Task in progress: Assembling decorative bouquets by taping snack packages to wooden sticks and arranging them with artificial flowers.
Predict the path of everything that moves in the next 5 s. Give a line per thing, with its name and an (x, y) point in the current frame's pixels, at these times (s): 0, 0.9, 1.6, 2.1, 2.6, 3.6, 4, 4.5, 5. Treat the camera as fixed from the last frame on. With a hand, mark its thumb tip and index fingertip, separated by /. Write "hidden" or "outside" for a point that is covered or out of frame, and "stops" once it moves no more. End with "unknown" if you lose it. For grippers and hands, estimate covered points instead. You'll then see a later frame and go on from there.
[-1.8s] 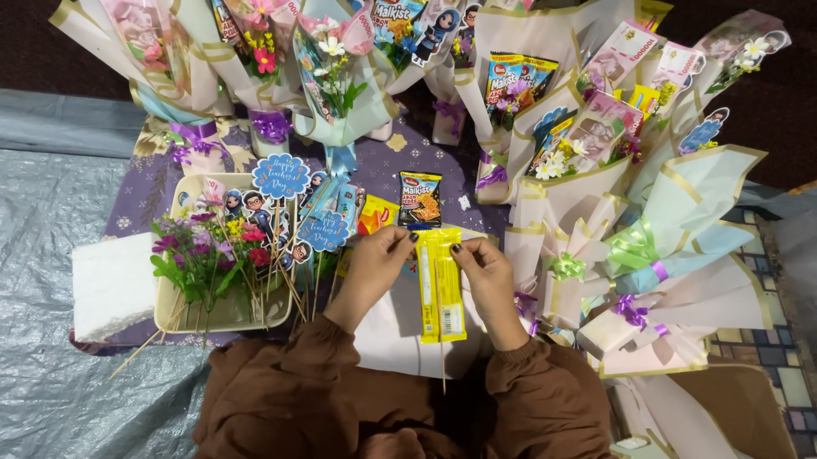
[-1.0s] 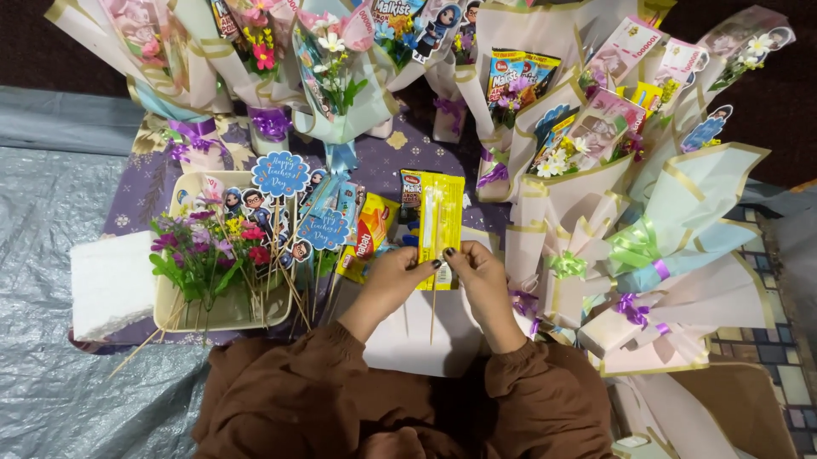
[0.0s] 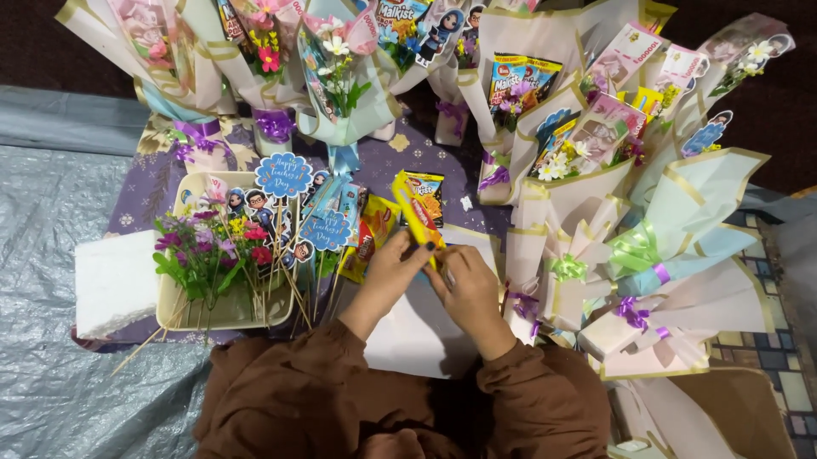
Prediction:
yellow Nabati wafer packet on a stick: (419, 219) (424, 252) (425, 295) (423, 306) stops
pink bouquet wrapper with green bow: (574, 261) (574, 261) (574, 261) (574, 261) (594, 262) (469, 192) (541, 268) (546, 316) (444, 135)
yellow Nabati wafer packet: (369, 235) (369, 235) (400, 222) (404, 246) stops
left hand: (434, 244)/(428, 231) (422, 251)/(420, 244) (405, 230)/(398, 196) (408, 235)/(419, 220) (415, 241)/(425, 231) (473, 316)/(475, 300) (473, 324)/(470, 296) (468, 325)/(479, 289) (425, 261)/(410, 221)
right hand: (426, 266)/(438, 257) (436, 262)/(438, 260) (436, 288)/(433, 274) (534, 301)/(533, 313) (567, 305)/(623, 288) (466, 338)/(511, 309) (625, 350)/(689, 303) (652, 305)/(640, 313) (542, 300)/(539, 291)

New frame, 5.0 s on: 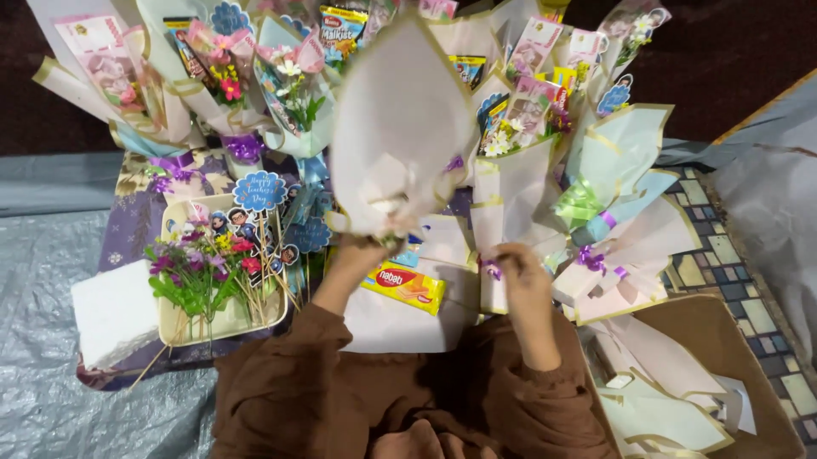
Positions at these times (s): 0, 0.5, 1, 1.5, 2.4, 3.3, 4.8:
yellow Nabati wafer packet on a stick: (403, 284) (385, 279) (424, 258) (694, 255) (534, 236) (505, 227) (502, 226)
pink bouquet wrapper with green bow: (400, 140) (297, 115) (307, 109) (436, 171) (462, 239) (466, 255) (465, 257)
left hand: (401, 248)/(383, 218) (360, 210)/(342, 192) (359, 220)/(337, 195) (406, 242)/(392, 222) (432, 285)/(426, 256) (441, 293)/(427, 264) (440, 294)/(425, 268)
right hand: (503, 259)/(499, 252) (403, 303)/(414, 271) (427, 280)/(436, 260) (656, 262)/(672, 251) (524, 256)/(538, 248) (503, 245)/(518, 231) (503, 244)/(520, 229)

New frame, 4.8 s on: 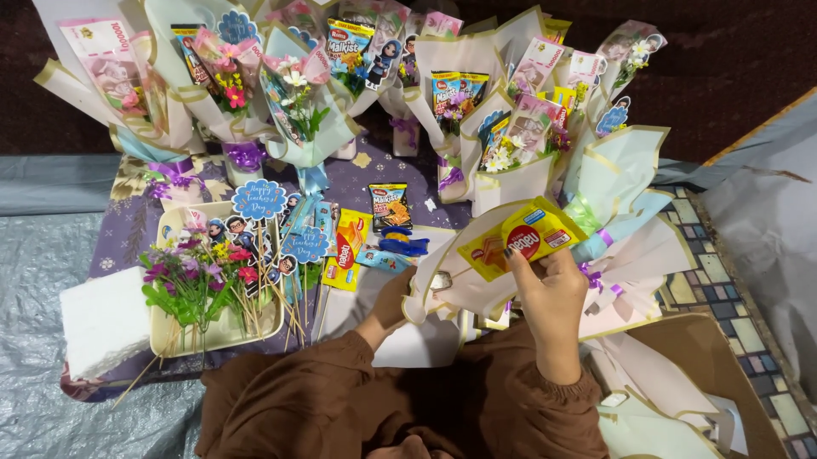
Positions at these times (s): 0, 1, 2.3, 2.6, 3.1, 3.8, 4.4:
yellow Nabati wafer packet on a stick: (521, 240) (507, 241) (493, 244) (492, 248) (485, 256) (484, 236) (302, 126)
pink bouquet wrapper with green bow: (470, 268) (470, 264) (474, 263) (476, 264) (478, 265) (472, 246) (316, 134)
left hand: (445, 304)/(429, 278) (445, 303)/(427, 272) (438, 296)/(428, 274) (437, 298)/(427, 276) (433, 301)/(425, 277) (430, 289)/(418, 262) (345, 237)/(330, 210)
right hand: (515, 257)/(531, 242) (499, 257)/(513, 245) (504, 241)/(516, 233) (498, 245)/(512, 240) (494, 261)/(504, 246) (463, 280)/(466, 277) (404, 277)/(402, 279)

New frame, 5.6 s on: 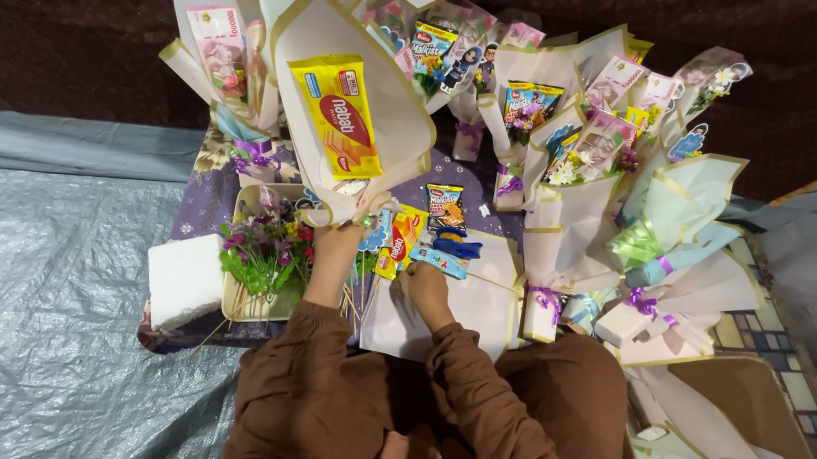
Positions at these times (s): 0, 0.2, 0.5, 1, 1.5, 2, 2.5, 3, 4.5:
yellow Nabati wafer packet on a stick: (337, 117) (339, 113) (369, 130) (414, 190) (425, 179) stops
pink bouquet wrapper with green bow: (349, 125) (351, 122) (376, 146) (413, 213) stops
yellow Nabati wafer packet: (401, 242) (401, 243) (426, 254) (491, 238) (471, 236) (440, 244) (437, 235) (439, 231) (405, 207)
wooden skewer: (373, 296) (378, 297) (426, 330) (502, 326) (483, 311) (478, 286) (472, 279) (471, 274) (468, 269)
left hand: (377, 226)/(350, 202) (377, 220)/(349, 204) (395, 232)/(368, 211) (418, 269)/(394, 251) (445, 263)/(450, 255) (440, 258)/(438, 250) (437, 248)/(438, 239) (436, 247)/(437, 239) (408, 223)/(410, 214)
right hand: (402, 273)/(407, 274) (399, 274)/(405, 275) (443, 291)/(440, 287) (511, 274)/(515, 274) (480, 282)/(486, 286) (484, 279)/(488, 275) (471, 294)/(473, 291) (474, 283)/(475, 285) (477, 290)/(474, 286)

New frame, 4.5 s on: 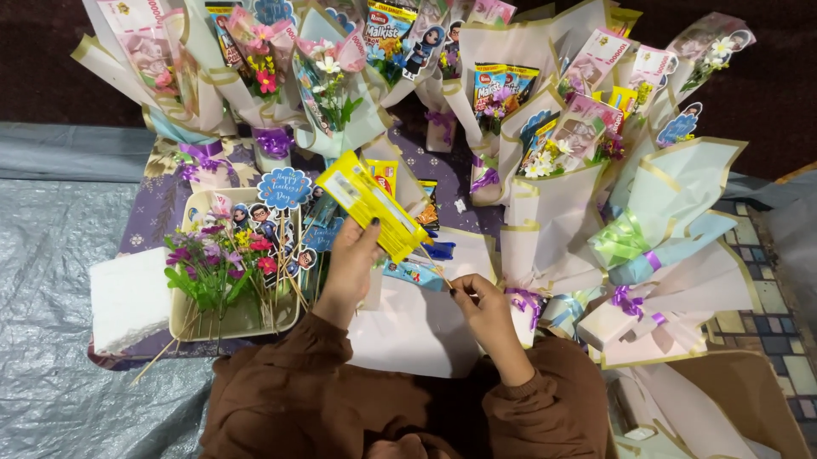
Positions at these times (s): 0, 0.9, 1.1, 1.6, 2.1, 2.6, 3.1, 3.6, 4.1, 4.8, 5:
yellow Nabati wafer packet: (371, 207) (414, 235) (414, 236) (409, 237) (401, 234) (392, 236) (381, 221) (387, 219) (378, 212) (344, 191) (341, 190)
wooden skewer: (440, 273) (446, 260) (446, 263) (450, 272) (448, 279) (421, 304) (485, 251) (496, 282) (480, 308) (470, 197) (468, 195)
left hand: (377, 223)/(381, 212) (415, 247)/(414, 236) (417, 248)/(416, 239) (411, 249)/(410, 240) (408, 247)/(405, 234) (396, 246)/(392, 246) (388, 233)/(383, 229) (395, 234)/(389, 226) (385, 227)/(379, 218) (350, 207)/(344, 196) (347, 207)/(340, 195)
right hand: (454, 293)/(451, 289) (448, 280)/(446, 261) (446, 280)/(447, 271) (445, 285)/(444, 281) (436, 291)/(437, 288) (421, 297)/(420, 300) (455, 274)/(454, 273) (505, 279)/(506, 275) (473, 321)/(475, 315) (470, 214)/(471, 212) (469, 211)/(473, 209)

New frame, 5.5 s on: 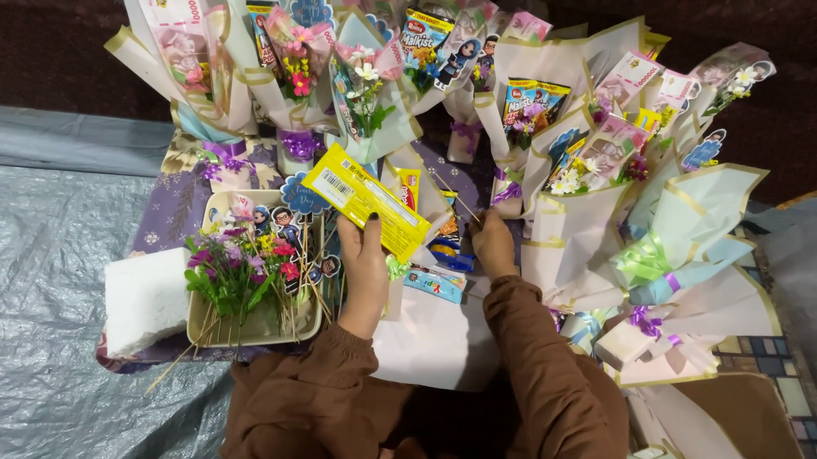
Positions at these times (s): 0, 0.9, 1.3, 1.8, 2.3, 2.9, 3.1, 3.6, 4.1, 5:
yellow Nabati wafer packet: (365, 203) (420, 226) (442, 332) (451, 334) stops
wooden skewer: (467, 210) (457, 235) (495, 220) (493, 230) (438, 271) (446, 235) (448, 232) (453, 222) (443, 225) (444, 226)
blue tape dispenser: (452, 259) (452, 259) (452, 259) (452, 259) (452, 259) (470, 246) stops
left hand: (372, 222)/(365, 212) (420, 241)/(417, 231) (433, 322)/(444, 313) (454, 314)/(467, 304) (449, 241)/(466, 255) (452, 259)/(461, 251) (456, 254)/(461, 243) (454, 245)/(459, 233) (451, 238)/(456, 236) (448, 241)/(457, 234)
right hand: (471, 226)/(478, 220) (448, 253)/(460, 234) (497, 238)/(490, 236) (499, 246)/(489, 249) (465, 281)/(454, 283) (469, 264)/(470, 238) (472, 262)/(470, 238) (470, 251)/(471, 244) (466, 246)/(469, 249) (481, 255)/(483, 255)

